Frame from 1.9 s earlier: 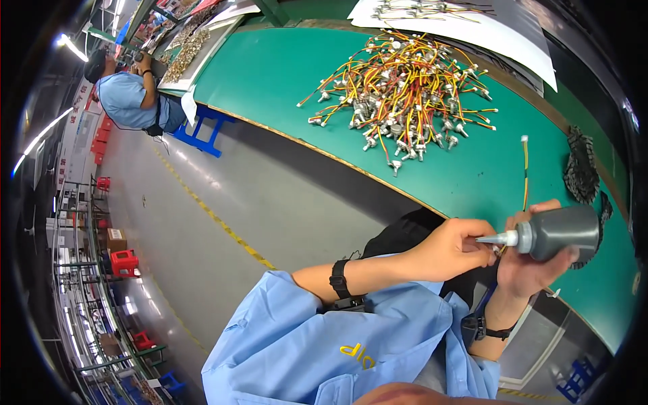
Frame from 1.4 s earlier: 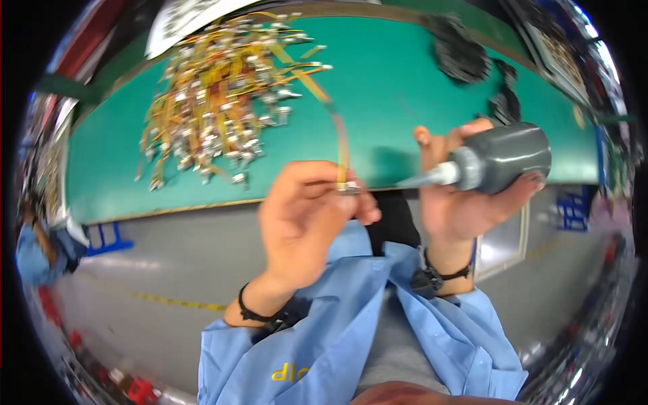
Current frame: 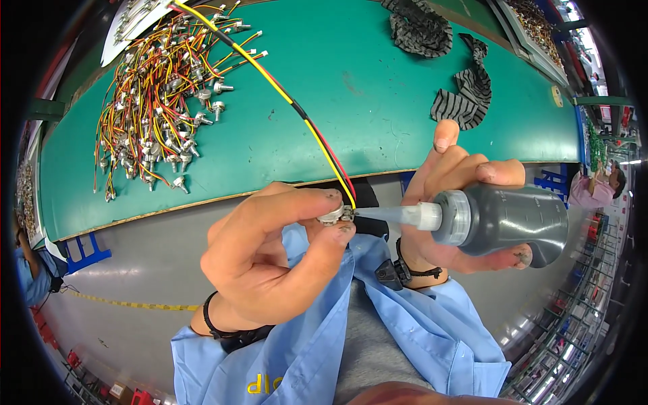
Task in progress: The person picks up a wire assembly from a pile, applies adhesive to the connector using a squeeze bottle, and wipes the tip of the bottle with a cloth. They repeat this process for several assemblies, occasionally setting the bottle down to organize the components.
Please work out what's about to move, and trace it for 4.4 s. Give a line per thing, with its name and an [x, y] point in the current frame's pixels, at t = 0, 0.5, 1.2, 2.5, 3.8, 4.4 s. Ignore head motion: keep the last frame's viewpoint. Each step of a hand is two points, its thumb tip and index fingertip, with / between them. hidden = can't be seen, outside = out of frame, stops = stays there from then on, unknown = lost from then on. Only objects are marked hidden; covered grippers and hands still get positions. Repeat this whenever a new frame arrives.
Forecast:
dark adhesive squeeze bottle: [498, 220] [499, 219] [495, 219] [498, 219] [466, 139] [466, 138]
potentiometer wire assembly: [301, 111] [302, 111] [331, 117] hidden outside outside
left hand: [329, 227]/[321, 195] [335, 229]/[325, 197] [335, 227]/[333, 187] unknown
right hand: [528, 272]/[487, 171] [525, 270]/[485, 174] [519, 278]/[482, 176] [524, 270]/[488, 179] [492, 143]/[454, 115] [494, 146]/[452, 115]

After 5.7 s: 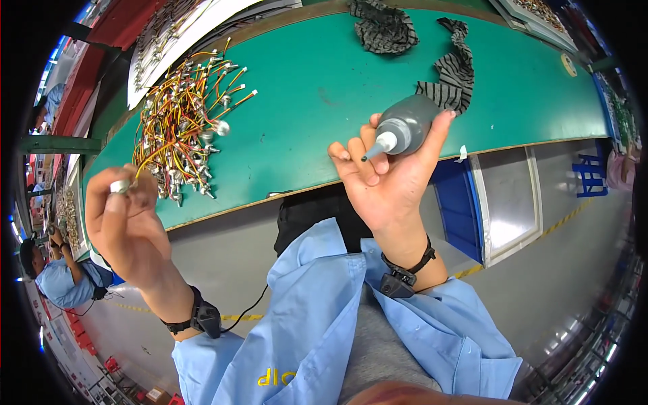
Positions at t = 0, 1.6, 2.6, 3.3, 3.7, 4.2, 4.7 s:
dark adhesive squeeze bottle: [407, 126] [456, 198] [452, 225] [464, 224] [463, 223] stops
potentiometer wire assembly: [167, 146] [257, 156] [232, 206] [236, 199] [277, 155] [282, 146] [287, 145]
left hand: [128, 189]/[132, 162] [308, 224]/[285, 197] [318, 228]/[294, 213] [324, 227]/[300, 207] [327, 231]/[307, 202] [322, 233]/[307, 197] [319, 233]/[305, 198]
right hand: [452, 118]/[384, 129] [520, 265]/[421, 139] [497, 295]/[437, 169] [503, 290]/[449, 170] [503, 286]/[446, 171] [507, 278]/[441, 169] [506, 280]/[450, 171]

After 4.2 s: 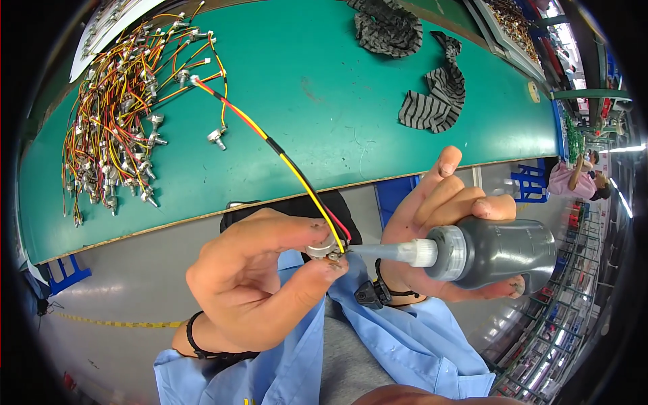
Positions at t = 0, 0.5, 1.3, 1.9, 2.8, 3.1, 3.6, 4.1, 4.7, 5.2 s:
dark adhesive squeeze bottle: [488, 253] [486, 250] [487, 248] [493, 198] [446, 131] [444, 129] [441, 130] [437, 155] [483, 155] [478, 145]
potentiometer wire assembly: [275, 148] [282, 147] [302, 148] [356, 177] outside outside hidden hidden hidden hidden
potentiometer wire assembly: [225, 82] [225, 82] [225, 82] [225, 82] [225, 82] [225, 82] [225, 82] [293, 81] [236, 91] [418, 77]
left hand: [326, 266]/[313, 224] [322, 266]/[308, 224] [324, 264]/[308, 213] [312, 251]/[342, 207] outside [134, 5]/outside [208, 122]/[191, 110] [258, 180]/[262, 157] [288, 171]/[294, 142] [425, 105]/[425, 107]
right hand: [517, 299]/[482, 206] [514, 300]/[483, 206] [517, 297]/[481, 206] [526, 228]/[483, 158] [476, 137]/[429, 105] [472, 134]/[426, 104] [475, 137]/[424, 109] [474, 164]/[407, 123] [510, 166]/[477, 127] [464, 127]/[468, 125]

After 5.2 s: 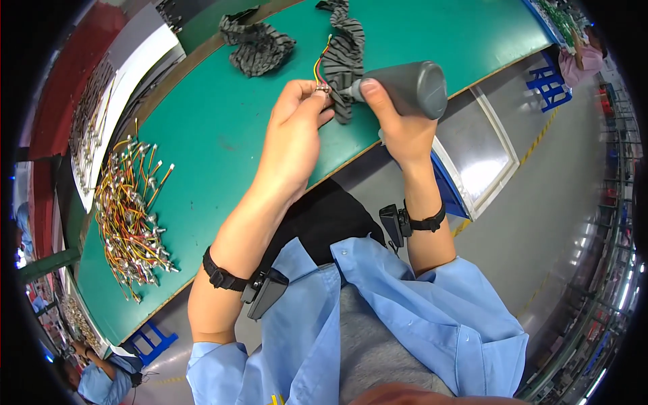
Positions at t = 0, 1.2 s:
dark adhesive squeeze bottle: [403, 90] [441, 122]
potentiometer wire assembly: [319, 61] [267, 111]
long gray striped cloth: [343, 59] [328, 71]
left hand: [321, 91]/[329, 89] [261, 197]/[261, 168]
right hand: [371, 84]/[382, 76] [487, 116]/[406, 101]

